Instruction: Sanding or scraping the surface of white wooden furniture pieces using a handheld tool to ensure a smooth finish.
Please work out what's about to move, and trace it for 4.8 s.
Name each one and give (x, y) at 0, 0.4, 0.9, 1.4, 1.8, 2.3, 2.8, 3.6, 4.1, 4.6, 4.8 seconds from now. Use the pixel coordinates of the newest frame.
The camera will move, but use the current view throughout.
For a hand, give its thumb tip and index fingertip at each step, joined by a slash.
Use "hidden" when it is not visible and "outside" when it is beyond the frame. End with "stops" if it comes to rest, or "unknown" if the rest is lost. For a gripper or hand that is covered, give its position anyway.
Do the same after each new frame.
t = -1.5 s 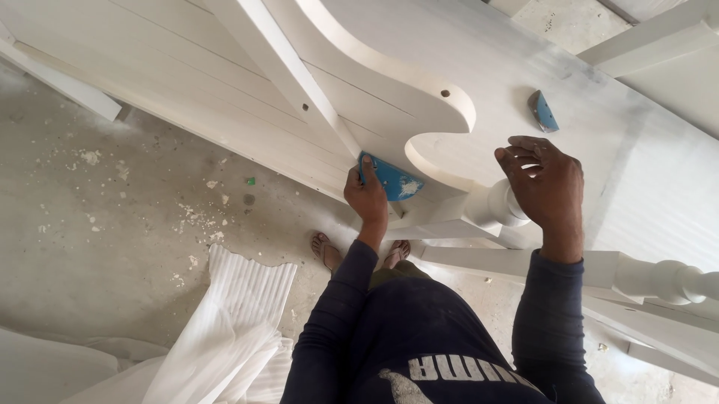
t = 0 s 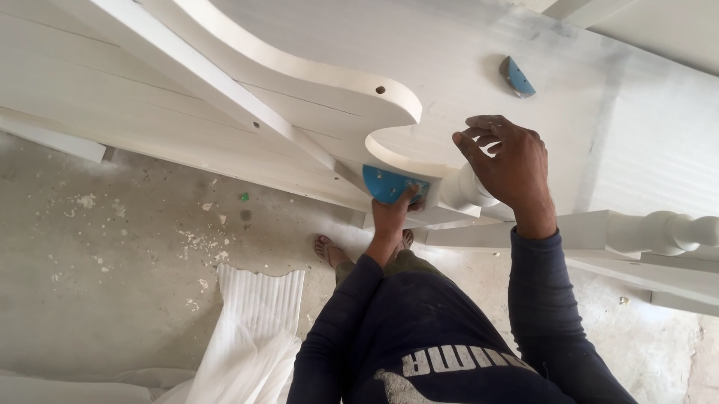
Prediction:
blue folded sanding disc: (391, 185) (339, 177) (389, 184) (364, 177) (345, 174) (325, 173) (348, 189) (375, 198) (389, 205) (397, 216) (385, 212)
left hand: (413, 187)/(412, 185) (363, 174)/(361, 171) (418, 181)/(415, 177) (394, 173)/(387, 170) (380, 172)/(372, 166) (356, 167)/(343, 163) (365, 194)/(362, 198) (366, 188)/(369, 187) (377, 191)/(379, 189) (400, 195)/(401, 194) (383, 191)/(383, 188)
right hand: (457, 137)/(473, 124) (459, 135)/(475, 122) (453, 145)/(470, 129) (454, 147)/(472, 129) (456, 148)/(470, 131) (453, 146)/(468, 128) (446, 140)/(463, 123) stops

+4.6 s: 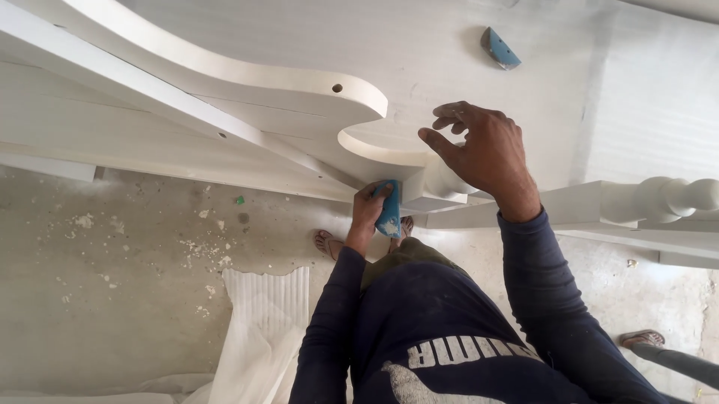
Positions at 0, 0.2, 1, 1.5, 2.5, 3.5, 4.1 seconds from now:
blue folded sanding disc: (389, 209) (376, 206) (394, 211) (394, 211) (374, 216) (376, 228) (403, 280)
left hand: (390, 187)/(391, 185) (373, 184)/(373, 181) (398, 188)/(399, 187) (399, 184)/(400, 186) (356, 189)/(357, 188) (365, 237)/(353, 230) (381, 262)/(382, 265)
right hand: (422, 137)/(441, 115) (425, 135)/(444, 113) (428, 135)/(447, 115) (429, 134)/(449, 115) (439, 136)/(454, 119) (465, 149)/(474, 126) (488, 162)/(480, 146)

